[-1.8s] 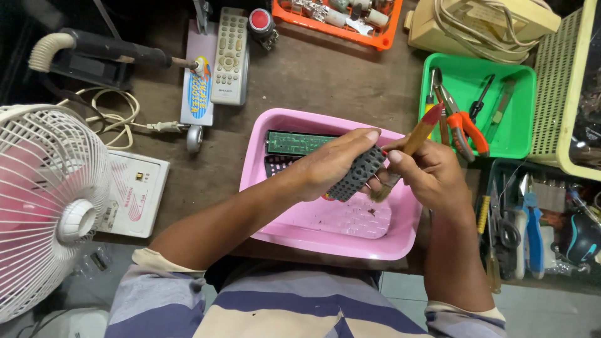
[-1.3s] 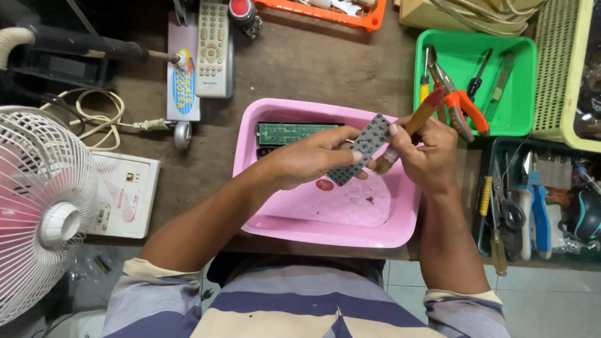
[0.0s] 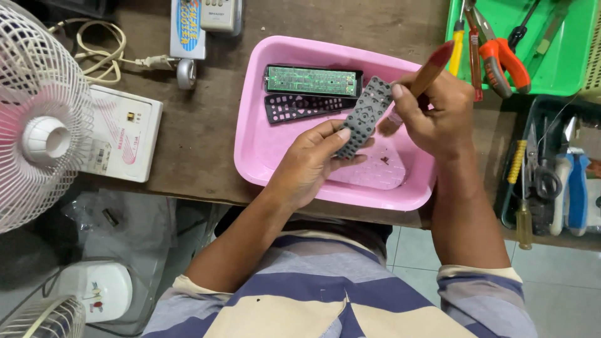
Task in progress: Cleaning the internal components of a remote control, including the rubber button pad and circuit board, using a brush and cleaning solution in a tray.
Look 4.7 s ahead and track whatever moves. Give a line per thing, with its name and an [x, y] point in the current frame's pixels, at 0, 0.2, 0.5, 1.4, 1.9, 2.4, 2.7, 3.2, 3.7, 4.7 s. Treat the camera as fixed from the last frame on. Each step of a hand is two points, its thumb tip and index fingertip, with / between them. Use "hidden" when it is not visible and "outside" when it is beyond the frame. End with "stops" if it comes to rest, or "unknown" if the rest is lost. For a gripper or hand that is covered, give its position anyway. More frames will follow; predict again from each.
gray rubber button pad: [364, 116] [364, 104] [357, 100] [345, 111] [360, 115] [355, 114] [356, 111] [357, 99] [355, 104] [366, 125]
wooden paintbrush with red tip: [416, 88] [434, 77] [396, 109] [414, 84] [424, 98] [443, 94] [440, 95] [440, 108] [455, 103] [443, 96]
left hand: [347, 132]/[362, 126] [349, 122]/[359, 110] [346, 118]/[352, 101] [342, 131]/[343, 107] [352, 150]/[353, 111] [349, 148]/[350, 108] [350, 146]/[349, 107] [349, 142]/[348, 103] [349, 140]/[349, 102] [355, 149]/[352, 121]
right hand: [396, 85]/[395, 91] [408, 80]/[408, 82] [376, 117]/[376, 114] [393, 87]/[391, 89] [395, 108]/[404, 95] [409, 87]/[422, 82] [406, 87]/[418, 83] [400, 103]/[409, 101] [400, 108]/[410, 99] [404, 99]/[413, 91]

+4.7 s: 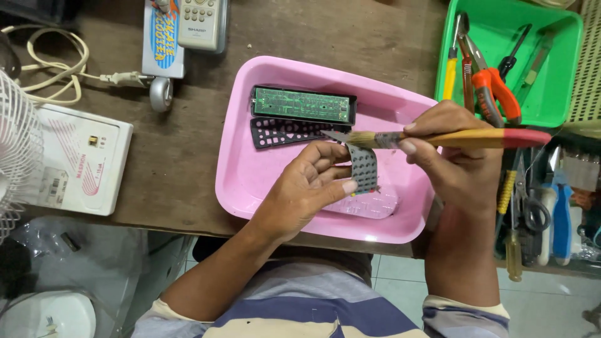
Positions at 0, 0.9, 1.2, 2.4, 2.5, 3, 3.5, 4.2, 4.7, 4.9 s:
gray rubber button pad: [362, 161] [360, 155] [356, 152] [364, 154] [380, 155] [366, 122] [335, 103] [318, 81] [359, 160] [352, 164]
wooden paintbrush with red tip: [445, 139] [443, 141] [475, 142] [418, 124] [417, 118] [463, 45] [597, 86] outside outside outside
left hand: [349, 186]/[346, 155] [355, 180]/[356, 136] [354, 180]/[354, 137] [335, 181]/[331, 122] [329, 163]/[330, 116] [363, 122]/[379, 128] [332, 82]/[362, 91] [317, 55]/[340, 79] [354, 153]/[375, 150] [344, 177]/[361, 154]
right hand: [404, 138]/[413, 130] [397, 146]/[408, 132] [431, 146]/[438, 128] [396, 130]/[390, 129] [408, 126]/[403, 127] [443, 74]/[429, 68] [572, 77]/[510, 72] outside [561, 112]/[588, 75] [568, 120]/[584, 91]

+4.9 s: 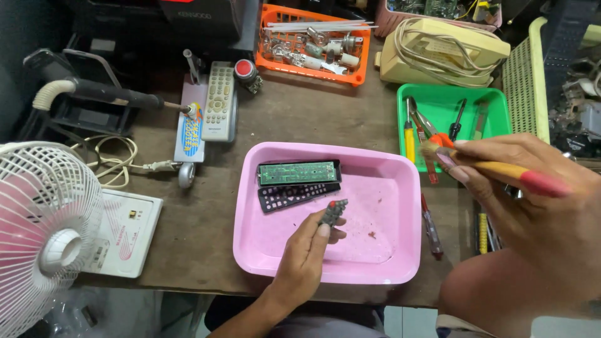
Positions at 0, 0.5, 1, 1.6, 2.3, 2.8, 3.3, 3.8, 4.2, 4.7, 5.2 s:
gray rubber button pad: [332, 215] [341, 182] [336, 165] [347, 171] [345, 187] [351, 196] [353, 199] [357, 202] [364, 197] [368, 199] [369, 204]
wooden paintbrush with red tip: [490, 169] [441, 165] [477, 152] [472, 153] [431, 157] [418, 161] [424, 170] [423, 177] [453, 178] [443, 174] [439, 196]
left hand: [325, 225]/[340, 207] [337, 162]/[364, 172] [343, 141]/[362, 152] [350, 147]/[374, 147] [354, 160]/[380, 162] [367, 174]/[379, 176] [367, 178]/[382, 183] [369, 185]/[375, 170] [369, 190]/[372, 181] [371, 191]/[380, 184] [373, 200]/[379, 200]
right hand: [457, 170]/[461, 151] [411, 182]/[412, 166] [439, 154]/[449, 133] [433, 151]/[442, 142] [403, 164]/[402, 162] [398, 167]/[404, 170] [406, 179]/[426, 198] [401, 189]/[413, 196] [424, 185]/[420, 180] [418, 178]/[418, 164] [413, 208]/[405, 209]

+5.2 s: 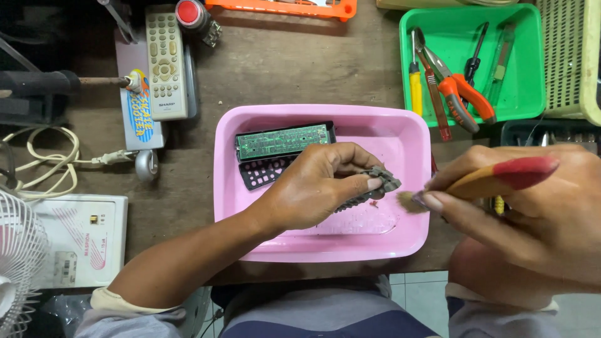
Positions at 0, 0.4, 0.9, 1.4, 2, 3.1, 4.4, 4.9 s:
gray rubber button pad: [374, 187] [375, 196] [376, 208] [369, 204] [365, 203] [357, 184] [326, 184] [309, 205]
wooden paintbrush with red tip: [471, 185] [482, 165] [469, 159] [480, 155] [488, 163] [525, 188] [391, 178] [381, 198]
left hand: [379, 183]/[386, 180] [379, 192]/[388, 187] [387, 199]/[390, 199] [382, 194]/[391, 189] [378, 190]/[390, 177] [362, 173]/[374, 166] [319, 170]/[338, 124] [309, 194]/[316, 176]
right hand: [435, 203]/[423, 200] [448, 177]/[445, 153] [424, 177]/[415, 153] [434, 179]/[426, 160] [438, 188]/[428, 163] [470, 196]/[462, 172] [401, 176]/[373, 160] [395, 207]/[381, 190]

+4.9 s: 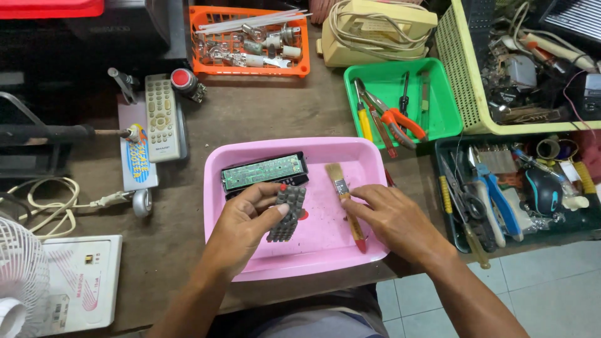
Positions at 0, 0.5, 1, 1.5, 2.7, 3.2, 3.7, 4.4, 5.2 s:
gray rubber button pad: [286, 212] [317, 217] [329, 196] [329, 196] [329, 196] [329, 196] hidden hidden [291, 183]
red toothbrush: [379, 125] [379, 125] [379, 125] [379, 125] [379, 125] [379, 125] [377, 106] [345, 144] [333, 165]
left hand: [286, 206]/[291, 192] [315, 217]/[314, 189] [318, 223]/[316, 206] [282, 219]/[281, 198] [258, 194]/[261, 158] [300, 201]/[298, 171] [335, 186]/[336, 180] [330, 192]/[337, 180] [300, 189]/[307, 170]
right hand: [361, 215]/[347, 202] [448, 121]/[447, 113] [317, 263]/[303, 212] [382, 166]/[381, 149] [393, 201]/[393, 186] [393, 131]/[393, 127] [386, 115]/[395, 119] [344, 156]/[341, 143] [338, 171]/[329, 166]

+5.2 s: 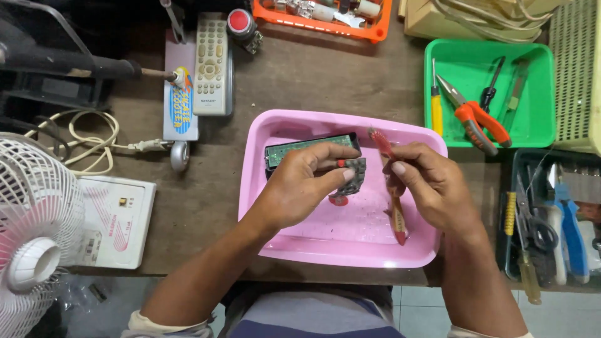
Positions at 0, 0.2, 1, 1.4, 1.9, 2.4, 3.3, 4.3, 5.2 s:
gray rubber button pad: [350, 176] [352, 181] [344, 191] [344, 190] [343, 192] [363, 181] [341, 175] [329, 189] [329, 183]
red toothbrush: [391, 156] [401, 173] [392, 178] [380, 183] [388, 180] [398, 152] [381, 148] [366, 167] [378, 165]
left hand: [350, 177]/[361, 157] [349, 178]/[360, 155] [344, 182]/[345, 132] [338, 182]/[343, 129] [342, 190]/[346, 134] [361, 184]/[353, 114] [351, 158]/[354, 165] [345, 168]/[350, 166] [338, 165]/[348, 164]
right hand: [394, 164]/[385, 156] [403, 176]/[394, 175] [393, 182]/[393, 183] [376, 186]/[377, 185] [384, 181]/[380, 179] [383, 167]/[384, 169] [390, 159]/[374, 137] [372, 172]/[364, 168] [381, 171]/[377, 175]

